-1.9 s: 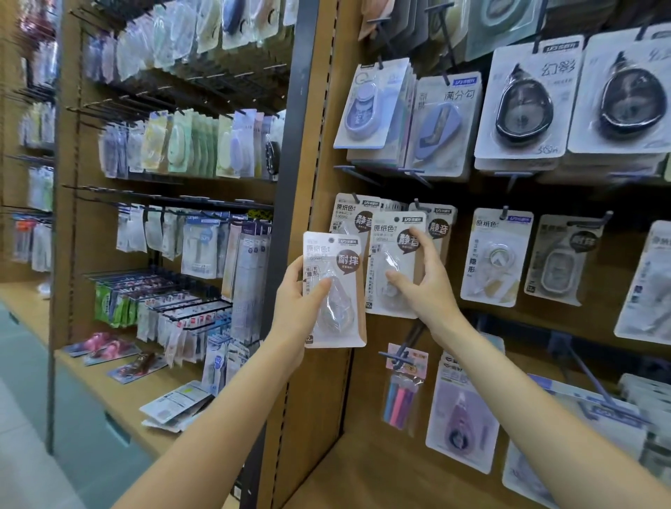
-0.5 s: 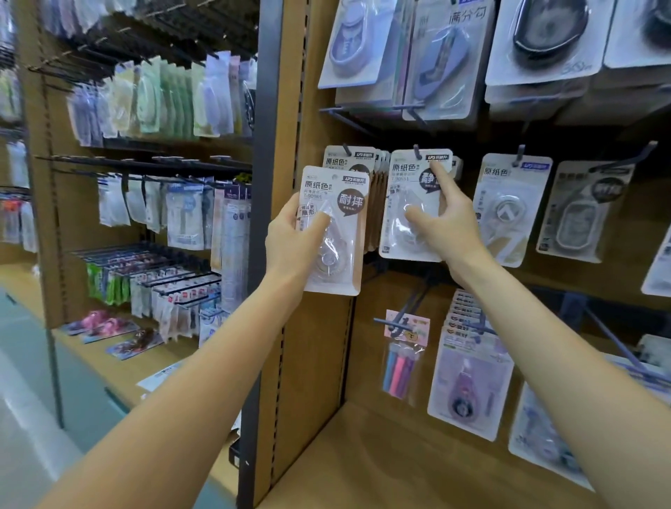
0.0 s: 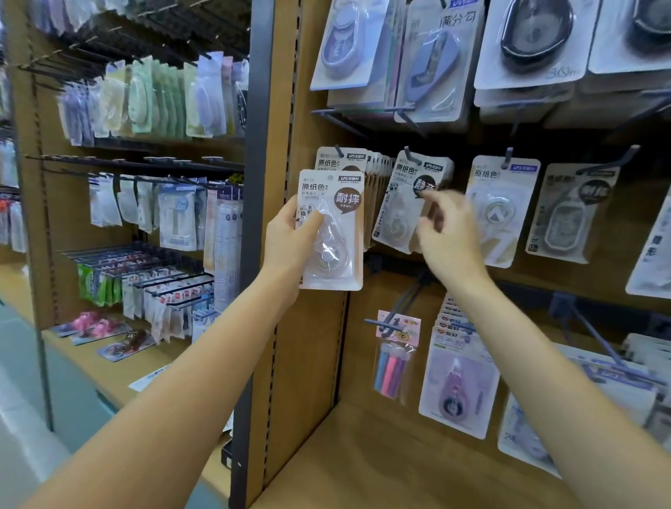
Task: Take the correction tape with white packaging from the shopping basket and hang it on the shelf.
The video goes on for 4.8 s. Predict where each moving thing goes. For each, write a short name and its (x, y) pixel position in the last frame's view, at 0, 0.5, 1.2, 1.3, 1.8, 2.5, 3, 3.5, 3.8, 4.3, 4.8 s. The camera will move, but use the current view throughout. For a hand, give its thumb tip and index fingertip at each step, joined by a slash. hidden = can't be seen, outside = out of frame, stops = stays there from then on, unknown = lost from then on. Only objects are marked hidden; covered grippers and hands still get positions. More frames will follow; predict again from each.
white and brown teardrop correction tape pack: (330, 230) (374, 200) (335, 200) (336, 200) (323, 190) stops
white and brown teardrop correction tape pack: hidden hidden hidden hidden hidden hidden hidden outside outside (352, 372) (472, 317)
white and brown teardrop correction tape pack: hidden hidden hidden hidden hidden hidden hidden outside (179, 477) (245, 336) (300, 268)
white correction tape pack with purple label: hidden hidden hidden hidden hidden outside outside outside outside (195, 313) (241, 248)
left hand: (319, 214)/(324, 193) (341, 241)/(338, 189) (311, 234)/(309, 203) (313, 241)/(312, 209) (255, 275)/(266, 247) outside outside outside (106, 503)/(118, 507) (230, 339)/(210, 313) (283, 261)/(263, 240)
right hand: (413, 217)/(419, 183) (377, 226)/(395, 160) (333, 210)/(355, 164) (337, 214)/(356, 163) (340, 230)/(346, 199) outside outside outside (214, 495)/(208, 494) (368, 329)/(377, 320) (481, 242)/(488, 237)

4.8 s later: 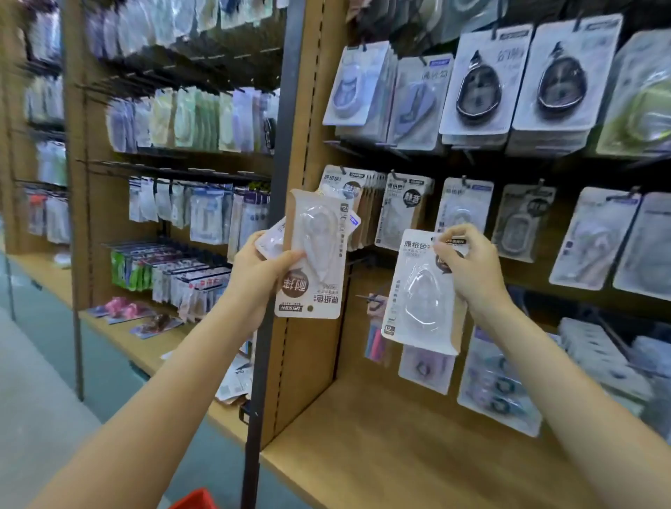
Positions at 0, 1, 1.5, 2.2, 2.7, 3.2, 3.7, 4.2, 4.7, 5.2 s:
white and brown teardrop correction tape pack: (427, 291) (346, 226) (331, 206) (335, 206) (328, 203) (330, 205) (335, 207) (328, 202) stops
white and brown teardrop correction tape pack: (313, 254) (272, 226) (262, 226) (264, 222) (272, 222) (277, 224) (278, 226) (276, 206) (339, 219) (347, 190)
white correction tape pack with purple label: (276, 239) (244, 217) (236, 218) (242, 211) (247, 213) (254, 215) (251, 217) (246, 194) (272, 214) (276, 220)
left hand: (302, 249)/(289, 235) (267, 226)/(251, 214) (260, 228)/(246, 214) (266, 223)/(250, 209) (272, 222)/(255, 208) (277, 226)/(261, 212) (274, 227)/(259, 214) (269, 203)/(257, 194) (250, 193)/(260, 200) (252, 190)/(259, 191)
right hand: (435, 241)/(438, 238) (353, 213)/(354, 181) (343, 189)/(344, 159) (349, 192)/(352, 164) (334, 200)/(353, 174) (301, 213)/(340, 169) (306, 218)/(339, 174) (310, 193)/(327, 156) (352, 217)/(369, 186) (354, 190)/(377, 186)

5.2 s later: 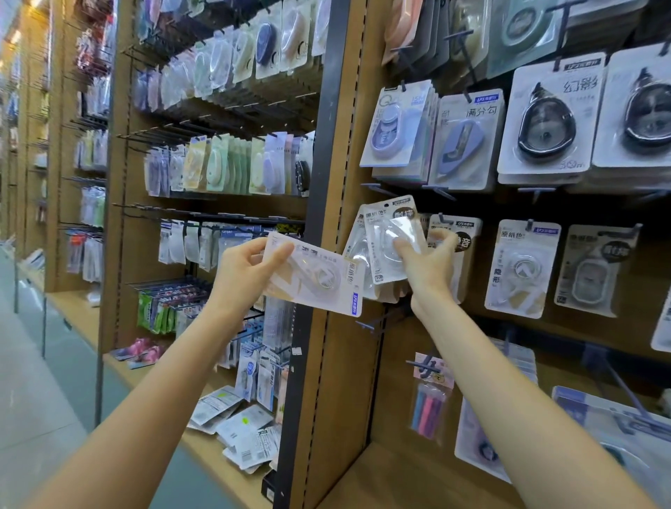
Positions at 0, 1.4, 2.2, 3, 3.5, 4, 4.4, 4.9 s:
white and brown teardrop correction tape pack: (395, 239) (371, 246) stops
white correction tape pack with purple label: (313, 274) (310, 289) (417, 278) (447, 276) (520, 274) (521, 270) (530, 271) (522, 265)
left hand: (288, 241)/(295, 242) (288, 249)/(293, 253) (376, 247)/(376, 243) (387, 276)/(393, 261) (494, 297)/(496, 257) (489, 283)/(505, 252) (496, 282)/(509, 243) (467, 303)/(479, 289)
right hand: (399, 236)/(424, 231) (370, 274)/(390, 239) (448, 273)/(456, 250) (466, 244)/(474, 227) (544, 234)/(562, 213) (538, 228)/(528, 208) (553, 236)/(543, 211) (549, 269)/(553, 238)

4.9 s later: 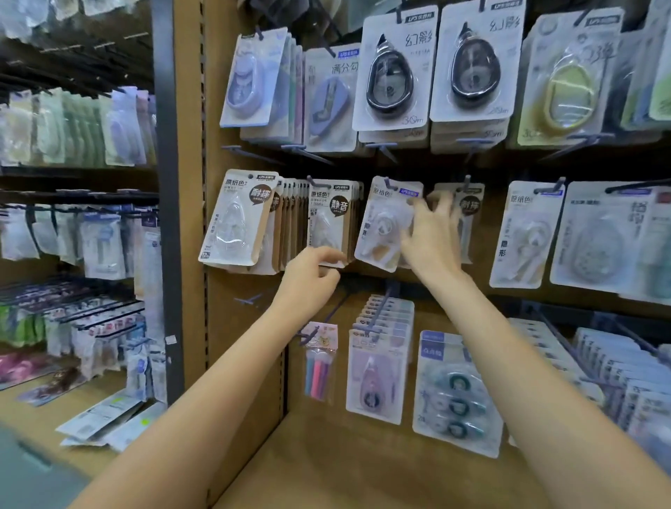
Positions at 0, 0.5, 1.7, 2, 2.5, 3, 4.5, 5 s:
white rectangular correction tape pack: hidden hidden outside outside (124, 479) (90, 503) (465, 226) (466, 215)
white silent correction tape pack: hidden hidden outside outside outside (105, 446) (394, 209) (446, 219)
stacked white correction tape packs with purple label: hidden hidden outside outside outside outside (354, 280) (382, 294)
left hand: (335, 265)/(347, 251) outside outside outside outside/(86, 487) outside (363, 273)/(343, 231) (387, 303)/(379, 242)
right hand: (408, 225)/(412, 195) outside outside outside outside/(152, 446) outside/(132, 489) (468, 232)/(481, 201) (430, 256)/(414, 254)

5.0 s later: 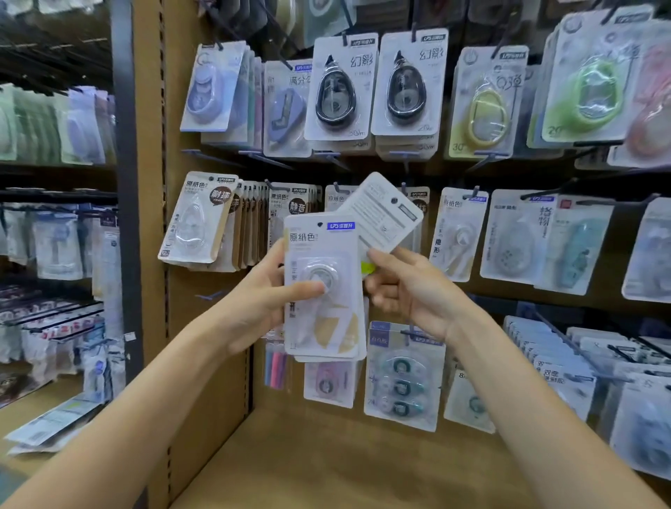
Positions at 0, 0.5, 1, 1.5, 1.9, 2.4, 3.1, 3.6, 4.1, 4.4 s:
white silent correction tape pack: (377, 220) (398, 261) (426, 282) (407, 302) (382, 268) (294, 241) (323, 257) (273, 225) (268, 220) (273, 226)
stacked white correction tape packs with purple label: (323, 285) (326, 284) (361, 298) (352, 315) (281, 286) (197, 287) (217, 290) (185, 282) (172, 284) (170, 277)
left hand: (326, 292)/(322, 240) (343, 275)/(324, 227) (381, 282)/(391, 263) (379, 303)/(388, 279) (295, 268)/(300, 248) (207, 268)/(202, 245) (222, 275)/(220, 248) (190, 261)/(180, 229) (174, 265)/(158, 232) (176, 269)/(141, 219)
right hand: (364, 252)/(353, 251) (415, 266)/(404, 255) (440, 296)/(469, 209) (432, 298)/(458, 253) (389, 287)/(399, 255) (298, 263)/(311, 216) (324, 279)/(343, 238) (278, 249)/(292, 201) (268, 237)/(279, 187) (272, 236)/(294, 199)

